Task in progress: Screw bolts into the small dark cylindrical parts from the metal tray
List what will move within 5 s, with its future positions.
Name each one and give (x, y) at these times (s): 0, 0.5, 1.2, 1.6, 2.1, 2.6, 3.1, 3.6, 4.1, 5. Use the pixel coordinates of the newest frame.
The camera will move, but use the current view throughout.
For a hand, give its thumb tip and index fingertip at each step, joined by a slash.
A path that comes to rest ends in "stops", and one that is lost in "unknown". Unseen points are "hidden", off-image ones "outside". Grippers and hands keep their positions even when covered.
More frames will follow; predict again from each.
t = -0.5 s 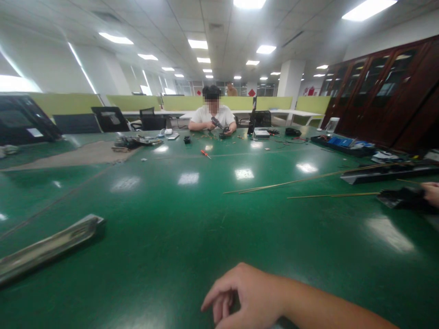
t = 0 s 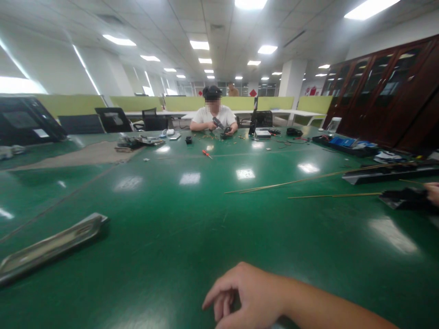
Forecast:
right hand: outside/(201, 317) (224, 266)/(221, 256) (228, 278)/(222, 265) (226, 279)/(222, 273) (223, 278)/(222, 276) (223, 280)/(224, 280) (223, 280)/(224, 280) (224, 278)/(224, 279) (223, 276)/(226, 278) (224, 274)/(225, 277)

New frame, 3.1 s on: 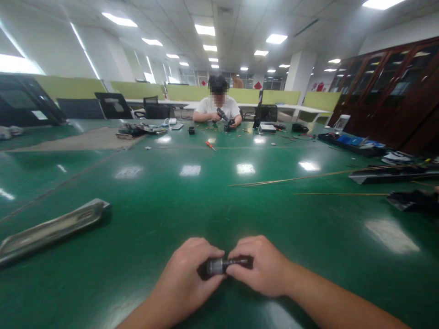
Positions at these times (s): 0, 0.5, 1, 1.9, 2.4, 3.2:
small dark cylindrical part with silver band: (214, 267) (213, 266) (212, 265) (212, 263) (209, 261) (205, 257)
dark metal bolt: (237, 261) (237, 260) (236, 260) (234, 259) (232, 257) (228, 254)
left hand: (221, 269)/(224, 260) (220, 268)/(223, 259) (219, 267)/(221, 258) (218, 265)/(221, 257) (215, 264)/(218, 255) (211, 258)/(215, 249)
right hand: (228, 271)/(229, 271) (229, 270)/(229, 270) (229, 268)/(231, 270) (230, 266)/(230, 268) (231, 263)/(231, 266) (233, 260)/(233, 262)

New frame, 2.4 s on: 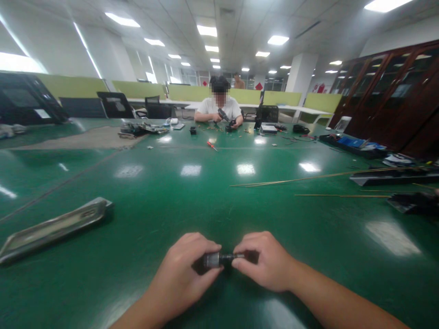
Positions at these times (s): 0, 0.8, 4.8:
right hand: (233, 263)/(233, 265) (235, 260)/(235, 261) (199, 315)/(192, 292)

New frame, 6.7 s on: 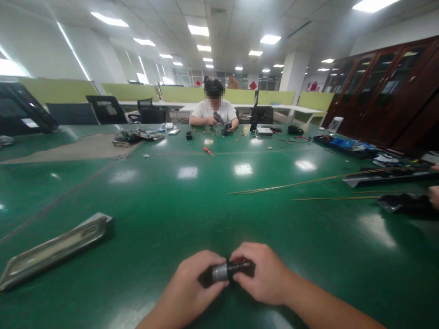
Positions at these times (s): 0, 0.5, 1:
right hand: (238, 279)/(231, 268) (234, 280)/(229, 276) (231, 280)/(231, 280)

